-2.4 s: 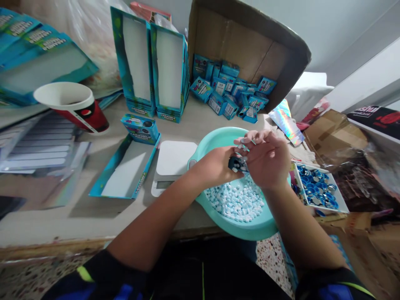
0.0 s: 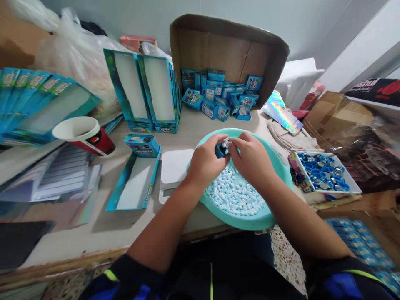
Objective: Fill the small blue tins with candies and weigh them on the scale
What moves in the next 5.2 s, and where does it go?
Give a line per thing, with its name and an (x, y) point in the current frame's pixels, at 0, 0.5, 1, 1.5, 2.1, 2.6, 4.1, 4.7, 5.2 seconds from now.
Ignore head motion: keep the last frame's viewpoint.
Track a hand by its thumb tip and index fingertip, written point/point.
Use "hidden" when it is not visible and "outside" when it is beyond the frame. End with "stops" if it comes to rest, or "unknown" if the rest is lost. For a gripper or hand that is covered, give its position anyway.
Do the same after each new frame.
small blue candy tin: (221, 149) (220, 148) (218, 148) (218, 134) (174, 151) (175, 156) (224, 150) (228, 156) (228, 159)
handful of pale blue candies: hidden hidden hidden hidden hidden hidden (214, 181) (241, 138) (236, 149)
left hand: (230, 153)/(229, 136) (229, 153)/(227, 134) (227, 153)/(225, 131) (225, 139)/(212, 121) (181, 153)/(173, 140) (152, 133)/(133, 119) (230, 146)/(225, 137) (238, 163)/(238, 152) (239, 165)/(238, 154)
right hand: (229, 143)/(227, 151) (226, 143)/(220, 144) (224, 147)/(220, 149) (237, 130)/(229, 127) (213, 191)/(203, 172) (217, 180)/(214, 179) (213, 186)/(218, 184) (243, 118)/(240, 129) (232, 128)/(229, 137)

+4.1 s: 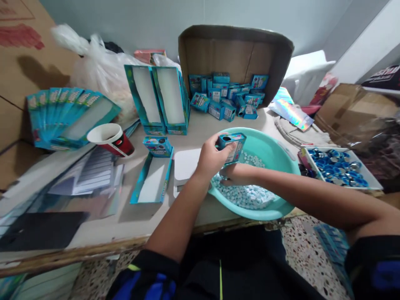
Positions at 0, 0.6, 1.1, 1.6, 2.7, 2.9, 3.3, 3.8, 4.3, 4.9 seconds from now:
small blue candy tin: (231, 147) (236, 152) (236, 155) (237, 156) (235, 153) (235, 151) (235, 152) (239, 158) (236, 146) (217, 127)
handful of pale blue candies: (224, 178) (247, 135) (243, 145) (242, 143) (247, 145) (247, 145) (240, 147) hidden hidden hidden
left hand: (237, 143)/(232, 135) (245, 159)/(245, 148) (247, 160)/(245, 150) (247, 160)/(245, 151) (247, 157)/(246, 147) (245, 155)/(242, 142) (244, 155)/(243, 145) (249, 161)/(246, 156) (242, 150)/(240, 139) (226, 132)/(214, 122)
right hand: (222, 182)/(227, 181) (248, 116)/(246, 127) (238, 126)/(235, 134) (234, 134)/(233, 139) (243, 127)/(238, 136) (246, 125)/(237, 132) (257, 125)/(237, 116) (277, 123)/(233, 114) (233, 140)/(230, 133) (243, 129)/(238, 136)

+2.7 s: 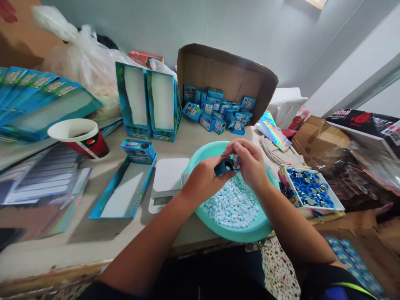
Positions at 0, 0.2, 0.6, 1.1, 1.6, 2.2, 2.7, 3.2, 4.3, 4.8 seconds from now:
small blue candy tin: (223, 167) (223, 166) (223, 167) (227, 173) (225, 161) (208, 140) (174, 164) (174, 164) (174, 146) (205, 153)
left hand: (234, 173)/(235, 163) (233, 171)/(231, 158) (232, 171)/(232, 160) (236, 177)/(234, 172) (231, 165)/(230, 154) (217, 146)/(206, 135) (178, 169)/(170, 156) (162, 152)/(163, 145) (179, 157)/(175, 142) (197, 162)/(216, 155)
right hand: (234, 143)/(228, 152) (237, 142)/(227, 147) (248, 144)/(229, 133) (267, 146)/(226, 130) (223, 155)/(221, 147) (232, 145)/(227, 150) (207, 210)/(202, 198) (211, 198)/(212, 195) (220, 142)/(225, 143) (218, 135)/(225, 143)

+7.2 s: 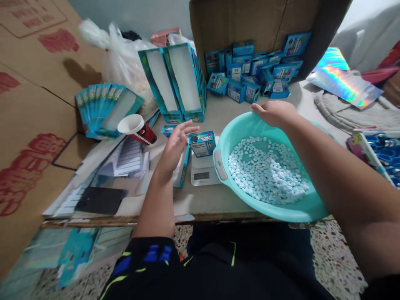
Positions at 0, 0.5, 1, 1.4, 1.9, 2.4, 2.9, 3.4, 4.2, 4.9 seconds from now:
small blue candy tin: (202, 143) (202, 143) (200, 144) (202, 130) (208, 132) (206, 132) (206, 133) (198, 141) (202, 143) (202, 143)
left hand: (188, 137)/(194, 124) (174, 128)/(191, 127) (203, 148)/(198, 130) (203, 141)/(198, 128) (204, 144)/(211, 141) (204, 144)/(209, 136) (207, 144)/(198, 133) (204, 151)/(197, 137) (201, 144)/(198, 140) (259, 225)/(245, 199)

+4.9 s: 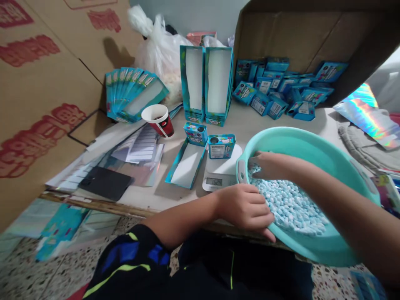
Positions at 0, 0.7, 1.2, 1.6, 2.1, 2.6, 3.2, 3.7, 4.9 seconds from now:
left hand: (276, 248)/(262, 215) (282, 259)/(266, 221) (280, 256)/(263, 221) (280, 249)/(262, 219) (278, 249)/(261, 218) (278, 249)/(260, 219) (276, 236)/(258, 213) (273, 238)/(259, 213) (278, 250)/(261, 217)

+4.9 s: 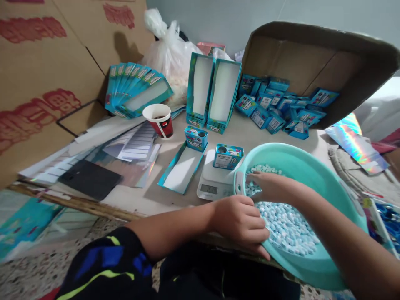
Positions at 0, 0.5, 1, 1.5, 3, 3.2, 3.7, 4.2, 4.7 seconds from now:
small blue candy tin: (227, 157) (227, 157) (227, 157) (227, 157) (227, 157) (227, 157) (227, 157) (227, 157) (231, 147)
left hand: (271, 269)/(254, 232) (269, 257)/(257, 227) (275, 249)/(266, 225) (279, 244)/(265, 222) unknown
right hand: (251, 199)/(245, 184) (249, 202)/(241, 184) (249, 202)/(250, 192) (262, 152)/(258, 144) (275, 137)/(278, 151) stops

